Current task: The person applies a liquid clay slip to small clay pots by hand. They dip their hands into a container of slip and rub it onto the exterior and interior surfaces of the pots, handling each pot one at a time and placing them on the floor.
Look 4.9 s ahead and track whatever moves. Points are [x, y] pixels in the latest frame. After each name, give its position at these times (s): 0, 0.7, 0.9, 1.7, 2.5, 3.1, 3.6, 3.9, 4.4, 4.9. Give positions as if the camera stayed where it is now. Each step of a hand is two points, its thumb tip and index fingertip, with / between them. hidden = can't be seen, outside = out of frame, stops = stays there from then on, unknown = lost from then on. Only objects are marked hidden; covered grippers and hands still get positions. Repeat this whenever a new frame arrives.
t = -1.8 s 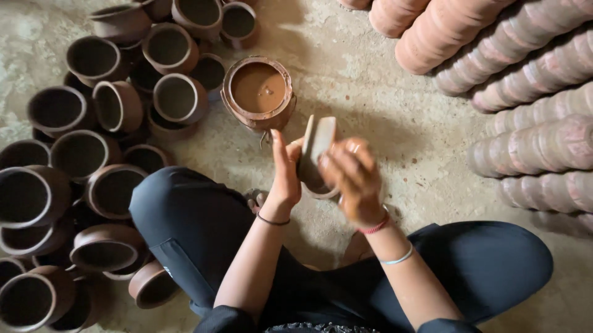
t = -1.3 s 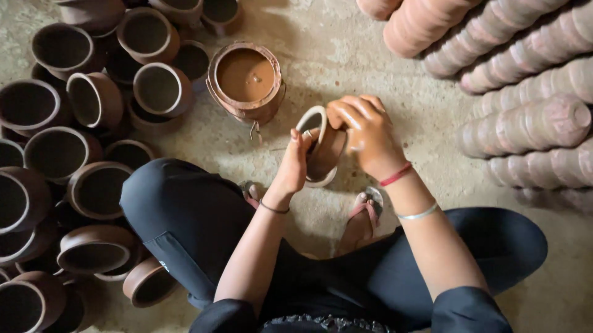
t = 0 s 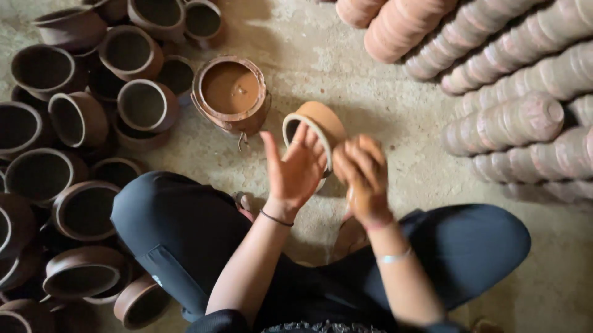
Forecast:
small clay pot: [313, 134] [303, 133] [295, 139] [313, 166] [313, 166] [303, 162] [330, 168] [334, 174] [318, 146] [100, 52]
slip-soaked sponge: [343, 162] [326, 121] [327, 164] [338, 152] [302, 149] [372, 139] [450, 113] [446, 104] [445, 109] hidden
left hand: [260, 131]/[315, 114] [323, 166]/[315, 127] [241, 129]/[287, 117] [280, 113]/[296, 104] [235, 115]/[261, 95] [331, 159]/[319, 167] [346, 152]/[336, 151] [332, 195]/[326, 194] [308, 126]/[316, 137] [8, 40]/[35, 33]
right hand: [345, 166]/[336, 154] [334, 137]/[324, 119] [334, 167]/[324, 152] [335, 151]/[334, 144] [308, 152]/[301, 154] [380, 152]/[367, 137] [452, 116]/[466, 86] [452, 105]/[467, 75] [452, 112]/[465, 80] outside/[290, 1]

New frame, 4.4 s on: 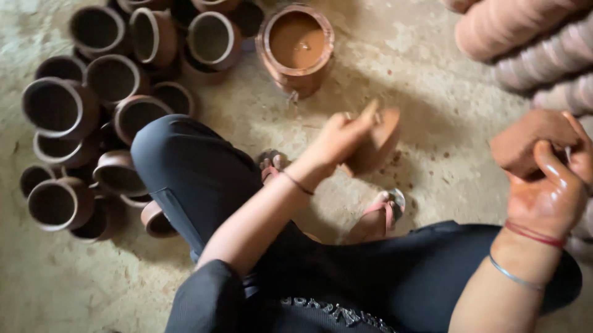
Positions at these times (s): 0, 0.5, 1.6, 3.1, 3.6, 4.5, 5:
small clay pot: [372, 142] outside hidden [208, 101] [208, 101] [208, 101] hidden
slip-soaked sponge: [530, 141] hidden [336, 92] [361, 74] [434, 114] [502, 238] [510, 268]
metal slip can with wire handle: [296, 49] [296, 49] [296, 49] [313, 47] [399, 84] [487, 204] [495, 228]
left hand: [370, 119]/[373, 132] outside outside outside outside [356, 0]/[369, 17] [385, 25]/[393, 40]
right hand: [539, 145]/[568, 115] outside [325, 107]/[325, 93] [350, 52]/[349, 62] [428, 91]/[423, 99] [511, 214]/[497, 216] [521, 247]/[507, 251]

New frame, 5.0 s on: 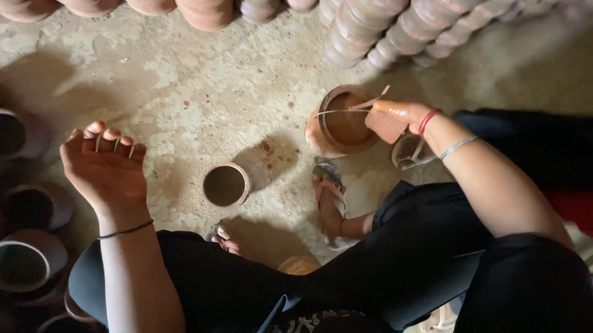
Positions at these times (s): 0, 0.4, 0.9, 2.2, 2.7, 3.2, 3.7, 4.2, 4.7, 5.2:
slip-soaked sponge: [385, 124] [392, 123] [397, 109] [456, 63] [433, 60] [456, 86] [338, 124] [297, 146] [316, 137] [305, 148]
metal slip can with wire handle: [343, 121] [352, 122] [360, 111] [343, 113] stops
small slip-stained clay pot: [226, 185] [226, 185] [236, 172] hidden [281, 159] [281, 159] [281, 159] hidden hidden hidden
small clay pot: hidden hidden hidden outside [365, 3] [332, 71] [281, 129] [283, 145] [283, 142] [275, 149]
left hand: [76, 135]/[100, 132] [214, 174]/[195, 161] [218, 171]/[203, 161] outside/[339, 5] [350, 5]/outside [327, 51]/[317, 52] [238, 110]/[254, 102] [243, 130]/[256, 127] [247, 137]/[265, 135] [244, 136]/[258, 131]
right hand: [373, 106]/[373, 117] [380, 108]/[380, 115] [397, 122]/[397, 113] [450, 71]/[459, 62] [425, 72]/[434, 63] [440, 103]/[446, 95] [340, 139]/[338, 111] [311, 153]/[295, 132] [317, 144]/[308, 121] [307, 155]/[304, 139]

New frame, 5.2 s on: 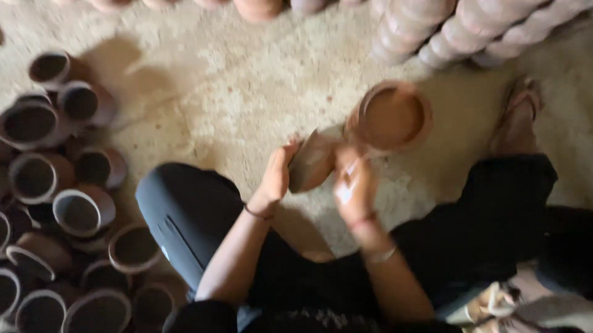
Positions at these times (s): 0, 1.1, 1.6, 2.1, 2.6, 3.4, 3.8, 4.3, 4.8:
slip-soaked sponge: [345, 159] [316, 179] [357, 179] [328, 152] [353, 140] [350, 162] [350, 188] [320, 185] [342, 191]
small clay pot: [312, 161] [310, 165] [317, 147] [301, 131] [320, 127] [318, 146] [320, 155] [303, 149] [312, 169]
left hand: [285, 143]/[301, 137] [296, 140]/[310, 150] [277, 132]/[305, 125] [271, 130]/[317, 122] [316, 159]/[329, 131] [309, 151]/[320, 143] [269, 155]/[313, 134] [246, 146]/[291, 129] [294, 149]/[308, 152]
right hand: [346, 166]/[344, 151] [326, 175]/[322, 156] [351, 183]/[369, 163] [330, 161]/[319, 143] [351, 160]/[346, 138] [348, 170]/[341, 151] [345, 190]/[338, 176] [323, 190]/[312, 175] [339, 190]/[345, 177]

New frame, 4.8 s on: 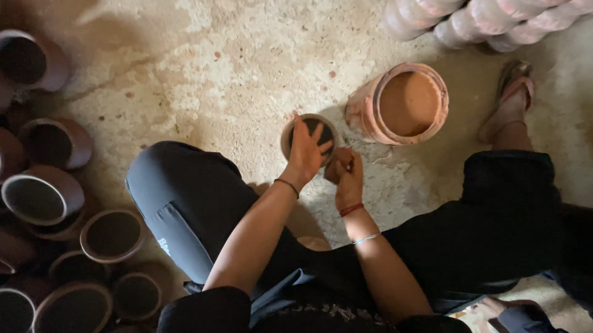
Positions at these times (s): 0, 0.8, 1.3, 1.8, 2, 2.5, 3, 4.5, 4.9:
slip-soaked sponge: [338, 165] [291, 160] [294, 125] [306, 170] [362, 145] [403, 89] hidden hidden hidden
small clay pot: [309, 140] [310, 139] [310, 139] [310, 139] [306, 142] [332, 144] [57, 253] [193, 251] [187, 242]
left hand: [293, 118]/[305, 121] [173, 94]/[196, 72] [193, 93]/[216, 79] [277, 95]/[293, 95] [336, 140]/[325, 147] [340, 135]/[343, 131] [110, 280]/[79, 287] [215, 257]/[216, 255] [207, 251]/[208, 241]
right hand: [336, 163]/[342, 150] [298, 171]/[281, 161] [315, 131]/[288, 123] [317, 176]/[300, 163] [366, 155]/[355, 146] [403, 96]/[404, 80] [378, 91]/[382, 86] [408, 80]/[414, 79] [415, 82]/[419, 81]

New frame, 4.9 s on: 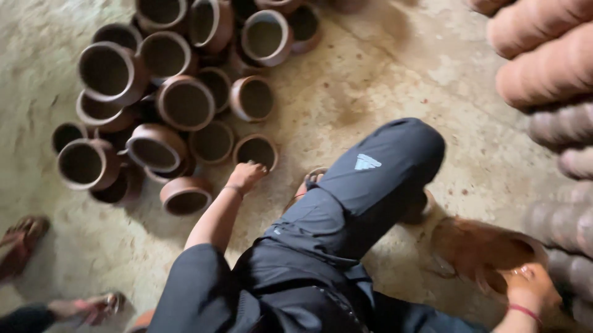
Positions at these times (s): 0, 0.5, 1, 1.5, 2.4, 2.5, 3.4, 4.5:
slip-soaked sponge: hidden hidden hidden hidden [544, 281] [557, 285] [509, 246] [488, 259]
small clay pot: hidden hidden hidden outside [480, 212] [454, 221] [472, 221] [469, 229]
left hand: [256, 175]/[264, 172] [437, 104]/[438, 85] outside outside [491, 177]/[475, 186] [474, 191]/[469, 195] [467, 180]/[477, 201] [490, 187]/[471, 205]
right hand: [514, 266]/[517, 268] [491, 265]/[495, 264] [530, 275]/[556, 266] [539, 277]/[552, 272] [550, 285]/[562, 279] [570, 296]/[581, 282] [497, 251]/[508, 238] [483, 264]/[503, 250]

